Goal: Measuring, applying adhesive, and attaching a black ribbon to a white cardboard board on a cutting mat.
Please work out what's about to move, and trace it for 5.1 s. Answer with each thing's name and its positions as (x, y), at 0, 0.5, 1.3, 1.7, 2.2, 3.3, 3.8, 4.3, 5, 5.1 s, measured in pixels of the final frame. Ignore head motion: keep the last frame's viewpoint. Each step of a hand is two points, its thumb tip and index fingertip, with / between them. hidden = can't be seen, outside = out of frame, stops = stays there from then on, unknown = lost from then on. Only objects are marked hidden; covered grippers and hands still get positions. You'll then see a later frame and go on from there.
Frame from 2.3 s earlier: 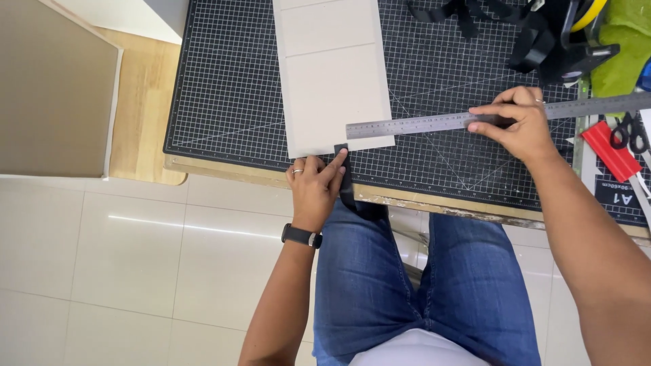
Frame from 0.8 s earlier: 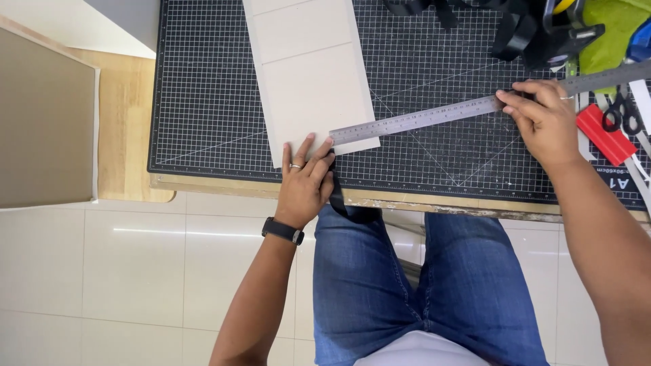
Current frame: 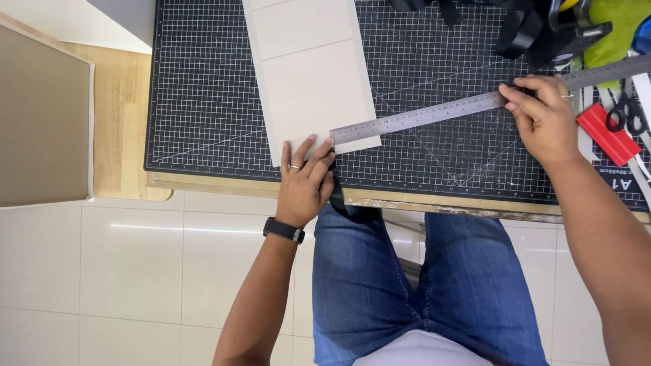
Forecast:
right hand: (510, 99)/(502, 89) (511, 100)/(501, 90) (512, 101)/(501, 91) (511, 100)/(501, 91) (510, 100)/(501, 91) (510, 101)/(501, 91) (511, 100)/(499, 92) (513, 101)/(499, 94) (526, 92)/(528, 74) (547, 81)/(550, 58)

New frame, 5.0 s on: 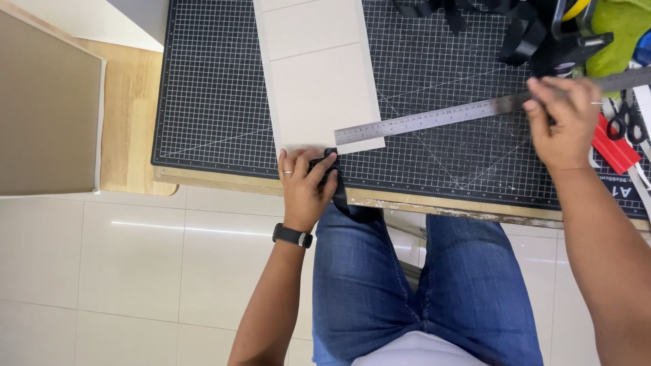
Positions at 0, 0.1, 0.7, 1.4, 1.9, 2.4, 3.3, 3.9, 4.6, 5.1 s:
black ribbon strip: (342, 201) (340, 202) (436, 273) (566, 295) (577, 270) (579, 229) (554, 211) (554, 213) (569, 218) (604, 240)
left hand: (335, 170)/(335, 156) (335, 168)/(335, 156) (438, 266)/(438, 204) (574, 308)/(576, 299) (585, 275)/(589, 284) (578, 238)/(588, 240) (558, 220)/(564, 216) (558, 222)/(566, 218) (572, 229)/(579, 223) (604, 254)/(609, 248)
right hand: (528, 100)/(530, 82) (548, 89)/(551, 68) (455, 269)/(434, 247) (575, 301)/(584, 300) outside outside outside outside outside outside

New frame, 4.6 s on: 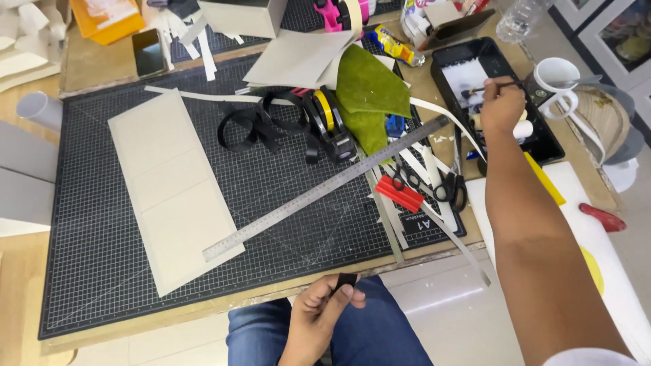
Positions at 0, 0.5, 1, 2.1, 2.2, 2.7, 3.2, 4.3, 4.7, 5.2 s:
black ribbon strip: (347, 281) (346, 296) (317, 310) (299, 337) (299, 339) (298, 336) (300, 344) (294, 362) (294, 365) outside
long brown-handled paintbrush: (494, 87) (564, 169) outside outside outside outside outside outside outside outside
left hand: (348, 289)/(357, 281) (346, 308)/(354, 300) (322, 330)/(325, 296) (306, 352)/(303, 318) (303, 354)/(301, 319) (302, 352)/(307, 324) (303, 363)/(313, 338) outside/(301, 349) outside/(304, 350) outside/(313, 346)
right hand: (492, 80)/(488, 84) (560, 146)/(542, 143) (461, 344)/(440, 326) (335, 360)/(330, 359) outside/(347, 362) (437, 332)/(418, 329) (464, 313)/(455, 315) outside outside outside

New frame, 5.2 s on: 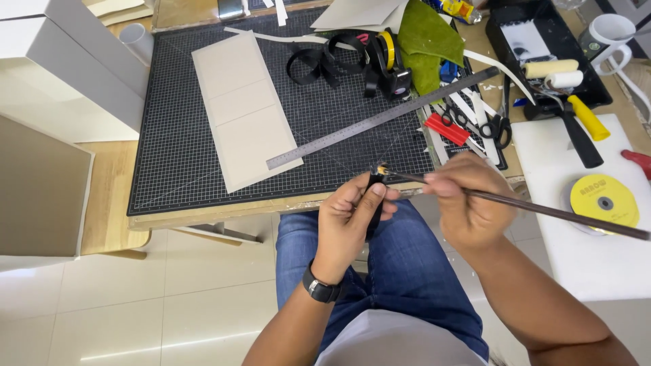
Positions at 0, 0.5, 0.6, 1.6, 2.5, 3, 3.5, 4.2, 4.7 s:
black ribbon strip: (375, 193) (373, 217) (372, 216) (369, 217) (366, 211) (362, 217) (362, 211) (362, 218) (365, 219)
long brown-handled paintbrush: (509, 201) (510, 193) (519, 193) (490, 194) (482, 188) (484, 199) (461, 188) (470, 183) (491, 186)
left hand: (382, 188)/(385, 175) (378, 188)/(385, 179) (377, 188)/(384, 179) (374, 189)/(381, 177) (371, 194)/(370, 172) (368, 191)/(371, 174) (367, 190)/(369, 176) (367, 191)/(371, 177) (369, 191)/(376, 180)
right hand: (438, 174)/(427, 178) (447, 168)/(435, 175) (462, 172)/(449, 177) (435, 175)/(423, 182) (420, 169)/(409, 172) (419, 182)/(408, 185) (407, 172)/(397, 174) (415, 172)/(405, 178) (439, 170)/(425, 176)

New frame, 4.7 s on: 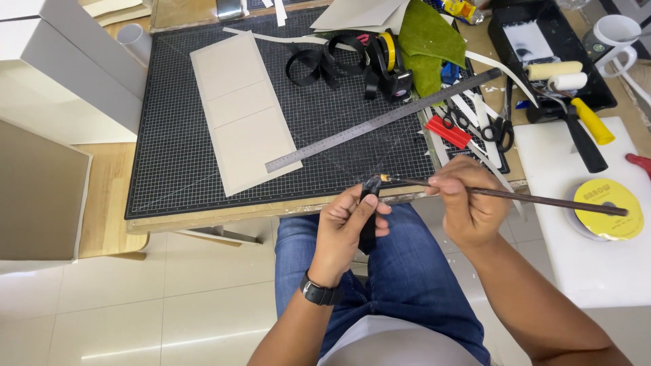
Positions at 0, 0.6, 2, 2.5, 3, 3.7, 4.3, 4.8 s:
black ribbon strip: (368, 226) (381, 192) (354, 218) (359, 241) (358, 205) (280, 224) (265, 210) (266, 209)
long brown-handled paintbrush: (498, 193) (622, 100) hidden (600, 134) (600, 134) hidden hidden hidden
left hand: (372, 197)/(379, 185) (386, 196)/(381, 173) (357, 223)/(330, 170) (359, 244)/(350, 186) (355, 215)/(321, 179) (261, 208)/(237, 195) (238, 198)/(225, 174) (244, 196)/(230, 171)
right hand: (446, 178)/(431, 183) (619, 81)/(616, 87) (354, 220)/(335, 199) (358, 247)/(344, 234) (362, 199)/(365, 192) (274, 210)/(277, 212) (256, 190)/(258, 195) (259, 190)/(262, 196)

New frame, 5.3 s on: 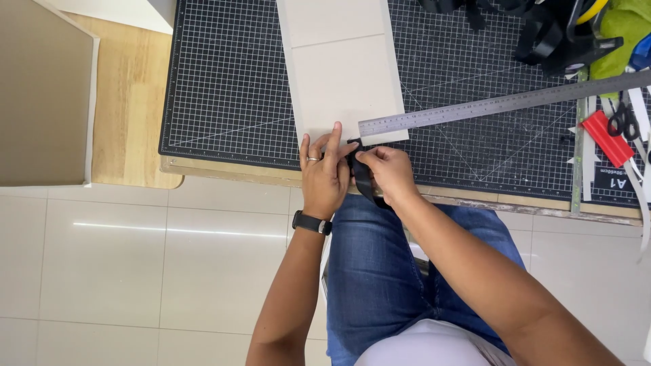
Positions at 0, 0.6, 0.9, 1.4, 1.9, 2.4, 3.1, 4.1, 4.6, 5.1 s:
black ribbon strip: (364, 183) (363, 182) (363, 182) (362, 181) (363, 183) (363, 183) (366, 190) (361, 249) (354, 274) (354, 279)
left hand: (340, 158)/(337, 124) (343, 159)/(343, 124) (344, 159)/(346, 123) (337, 141)/(322, 109) (354, 138)/(326, 99) (358, 138)/(326, 97) (351, 140)/(325, 97) (361, 140)/(328, 95) (366, 183)/(367, 155) (378, 201)/(373, 172)
right hand: (355, 153)/(355, 160) (356, 153)/(357, 160) (357, 153)/(358, 159) (351, 153)/(351, 159) (351, 151)/(352, 158) (350, 152)/(352, 157) (363, 175)/(366, 177) (397, 324)/(398, 307) (443, 167)/(441, 163) (377, 146)/(356, 136)

